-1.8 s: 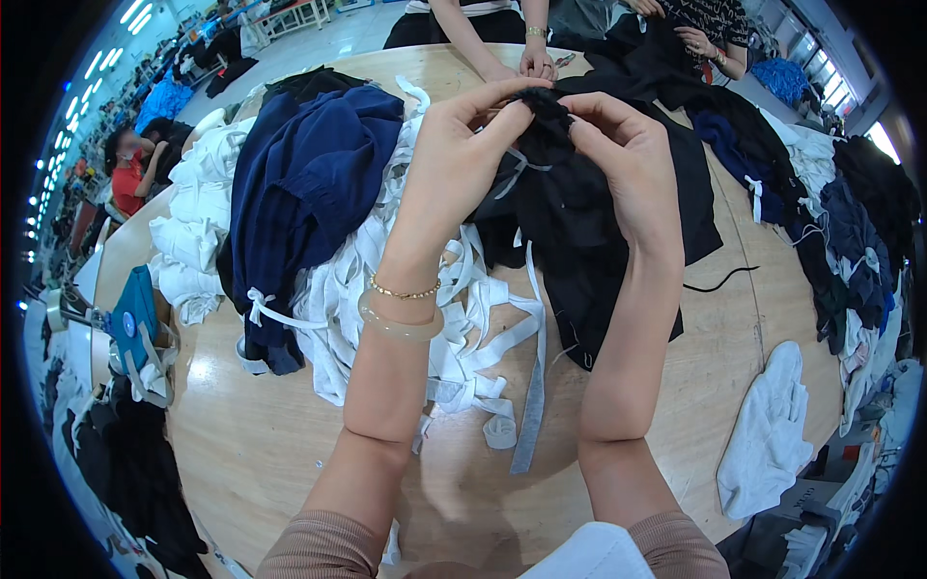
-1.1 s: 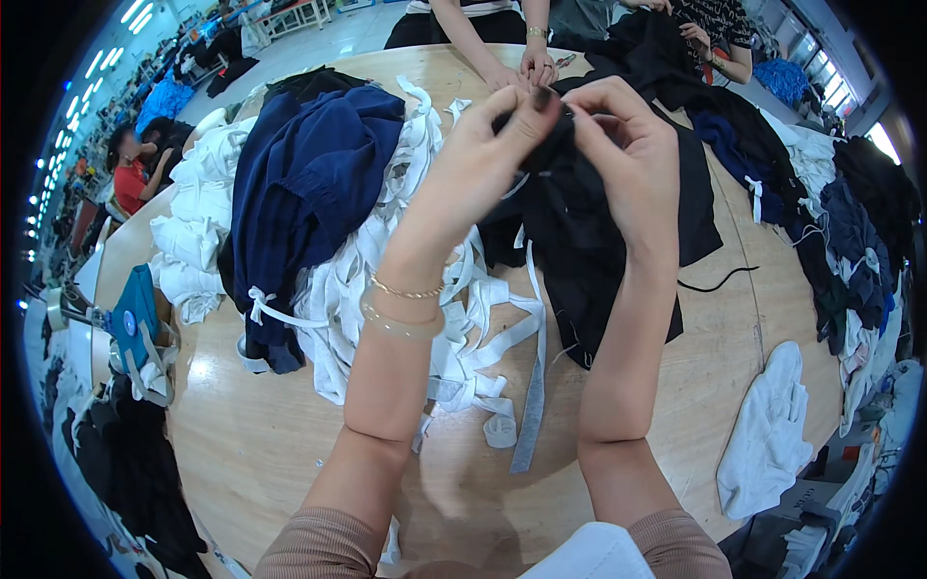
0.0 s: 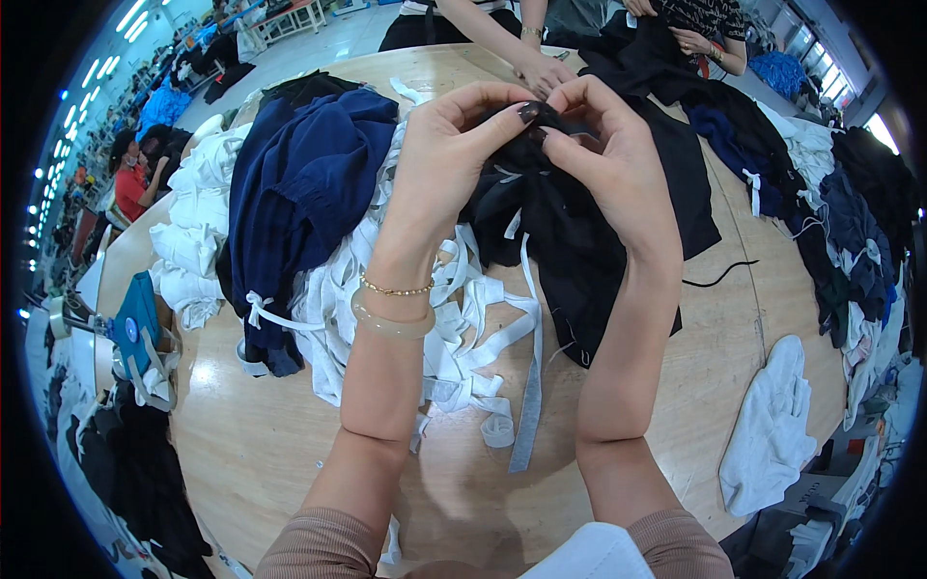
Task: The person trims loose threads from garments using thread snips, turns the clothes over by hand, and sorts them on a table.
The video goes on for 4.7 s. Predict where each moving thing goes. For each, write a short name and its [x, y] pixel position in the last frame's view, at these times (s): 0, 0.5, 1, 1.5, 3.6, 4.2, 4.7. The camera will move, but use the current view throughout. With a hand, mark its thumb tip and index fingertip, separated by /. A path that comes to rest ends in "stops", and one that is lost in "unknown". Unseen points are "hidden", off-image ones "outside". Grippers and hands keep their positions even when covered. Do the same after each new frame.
black garment: [550, 185] [715, 160] [818, 319] [735, 124] [717, 109] stops
black garment: hidden hidden [609, 180] [609, 180] [576, 188] [565, 181] [592, 194]
left hand: [527, 112]/[534, 103] [505, 83]/[532, 61] [413, 62]/[443, 45] [426, 72]/[454, 60] [529, 119]/[548, 115] [474, 108]/[491, 116] [580, 153]/[562, 114]
right hand: [541, 140]/[550, 117] [838, 148]/[813, 119] unknown

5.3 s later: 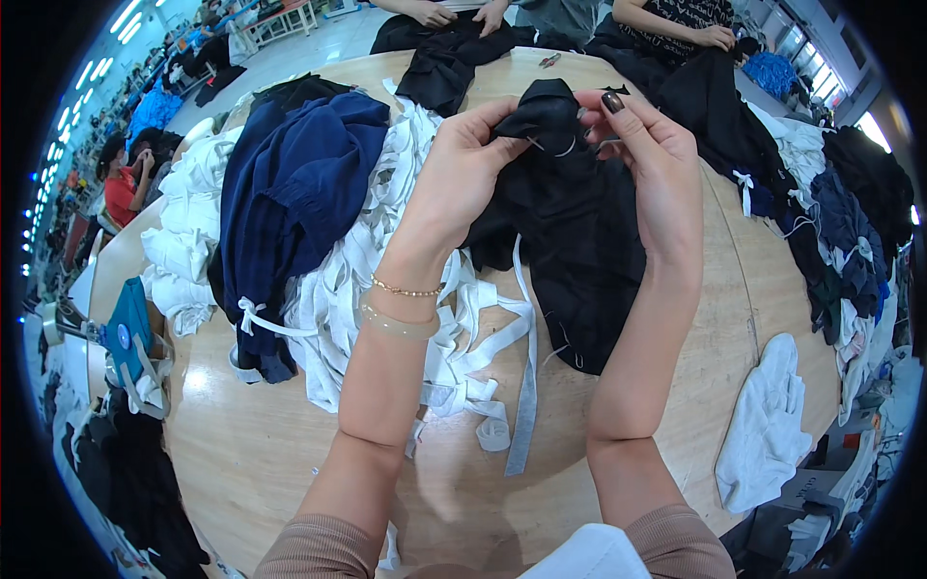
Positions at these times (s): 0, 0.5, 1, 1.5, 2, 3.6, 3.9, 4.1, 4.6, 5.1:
black garment: [562, 195] [518, 162] [509, 206] [555, 214] [559, 216] [731, 149] [812, 142] [787, 195] [729, 220] [722, 222]
left hand: [532, 134]/[550, 115] [450, 91]/[468, 70] [414, 92]/[452, 68] [500, 109]/[508, 90] [516, 124]/[527, 95] [566, 134]/[553, 93] [551, 127]/[546, 97] [538, 119]/[541, 94] [542, 138]/[544, 114] [449, 526]/[504, 535]
right hand: [612, 101]/[582, 99] [559, 150]/[572, 89] [545, 198]/[561, 202] [664, 94]/[657, 83] [662, 102]/[656, 96] unknown

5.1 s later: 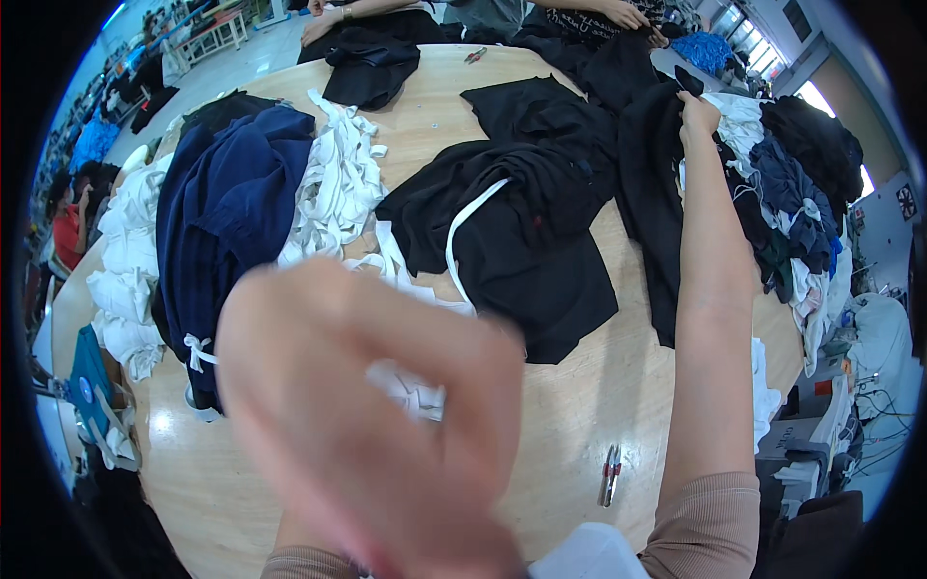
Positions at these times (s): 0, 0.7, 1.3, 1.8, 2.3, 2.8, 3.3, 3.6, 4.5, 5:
black garment: [655, 195] [650, 195] [649, 189] [649, 189] [650, 187] [649, 189] [635, 175] [636, 176] [629, 100] [629, 100]
black garment with elastic waistband: [507, 181] [507, 181] [507, 181] [507, 181] [507, 181] [507, 181] [507, 181] [507, 181] [507, 181] [518, 116]
left hand: [401, 572]/[455, 578] outside outside outside outside outside/[297, 575] outside/[253, 545] outside/[265, 564] [208, 565]/[226, 470] [227, 233]/[289, 213]
right hand: [675, 94]/[685, 98] [670, 93]/[680, 95] [666, 87]/[676, 91] [667, 88]/[673, 94] [668, 84]/[674, 90] [667, 92]/[673, 95] [645, 111]/[647, 107] [653, 102]/[658, 103] [573, 154]/[574, 111] [639, 18]/[628, 14]

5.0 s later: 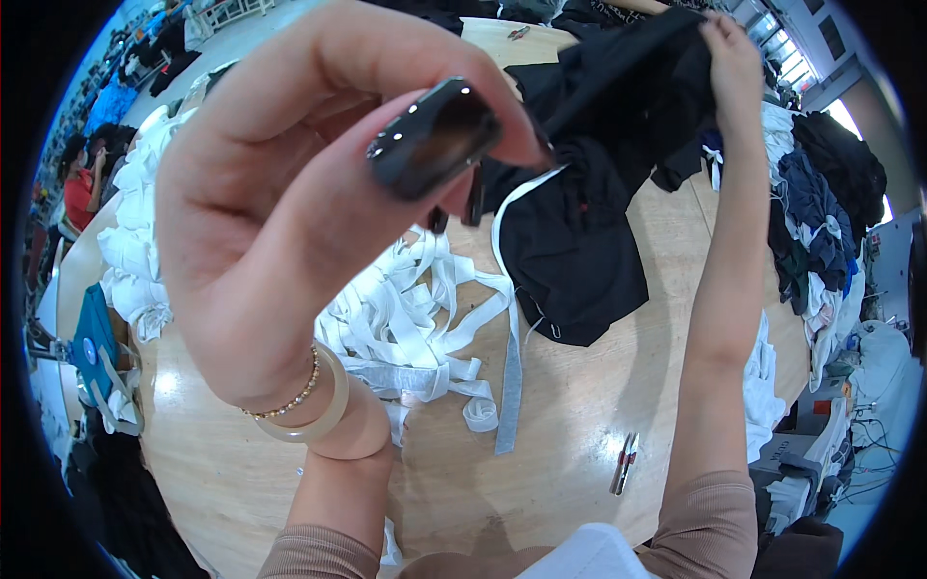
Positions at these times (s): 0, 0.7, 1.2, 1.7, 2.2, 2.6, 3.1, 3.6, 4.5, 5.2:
black garment with elastic waistband: [623, 101] [467, 131] [477, 190] [533, 206] [749, 209] outside [482, 557] outside [503, 564] [505, 567]
thin white fabric tie: hidden hidden [556, 220] [614, 165] hidden outside [497, 548] outside outside [573, 570]
left hand: [395, 135]/[451, 136] [383, 24]/[418, 31] [439, 86]/[446, 71] [545, 192]/[565, 106] unknown
right hand: [710, 27]/[700, 22] [619, 57]/[580, 24] [539, 117]/[538, 61] [636, 93]/[628, 71] [817, 205]/[780, 19] outside [516, 561]/[513, 544] outside outside [665, 557]/[657, 558]

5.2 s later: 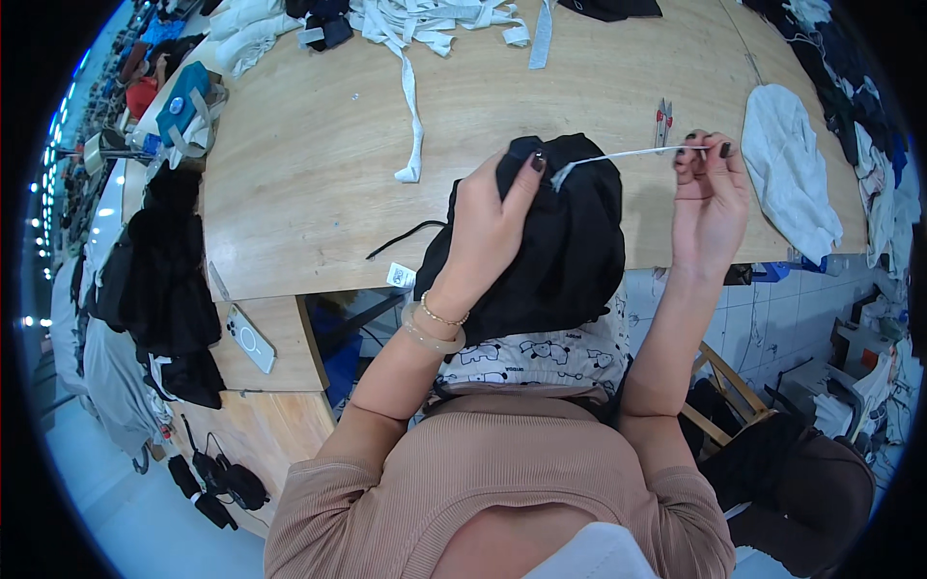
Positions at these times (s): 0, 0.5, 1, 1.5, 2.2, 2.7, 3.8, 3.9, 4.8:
black garment with elastic waistband: [539, 243] [526, 240] [531, 242] [531, 225] [526, 233] [551, 228] [573, 258] stops
thin white fabric tie: [608, 156] [546, 157] [571, 209] [814, 267] hidden hidden hidden hidden hidden
left hand: [535, 163]/[529, 173] [523, 166]/[508, 151] [507, 148]/[509, 149] [428, 128]/[464, 125] [488, 154]/[512, 128] [490, 189]/[538, 119] [604, 193]/[602, 174] [602, 194]/[600, 173] [596, 194]/[599, 162]
right hand: [714, 141]/[703, 135] [565, 184]/[567, 173] [609, 201]/[599, 210] [831, 262]/[829, 256] [573, 181]/[582, 79] [700, 122]/[683, 104] [648, 118]/[638, 110] [645, 116]/[633, 108] [635, 115]/[628, 99]

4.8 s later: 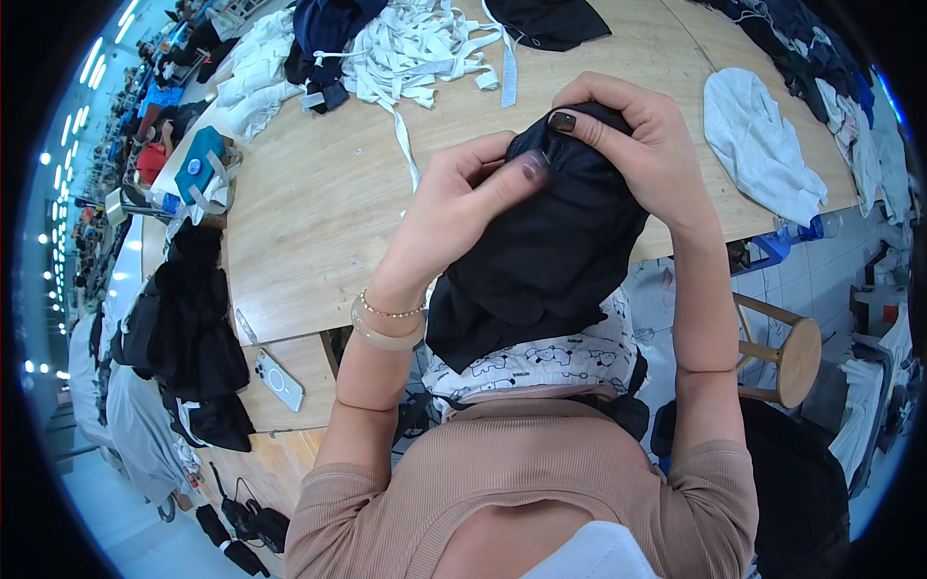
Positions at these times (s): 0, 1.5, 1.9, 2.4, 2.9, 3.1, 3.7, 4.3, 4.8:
black garment with elastic waistband: [543, 246] [519, 258] [520, 263] [520, 262] [518, 268] [522, 272] [527, 260] [527, 253] [516, 248]
red thread snips: [626, 131] [626, 131] [626, 131] [626, 131] [626, 131] [626, 131] [630, 128] [633, 126] [576, 206]
left hand: [552, 190]/[553, 166] [461, 212]/[455, 204] [470, 225]/[486, 225] [468, 229]/[485, 231] [491, 215]/[508, 143] [519, 230]/[517, 220] [524, 219]/[532, 206] [521, 205]/[533, 183] [519, 186]/[525, 167]
right hand: [565, 120]/[562, 111] [528, 207]/[505, 198] [535, 220]/[513, 211] [538, 215]/[515, 208] [548, 226]/[534, 219] [554, 227]/[544, 218] [580, 142]/[581, 136] [631, 134]/[635, 133] [567, 225]/[556, 216]

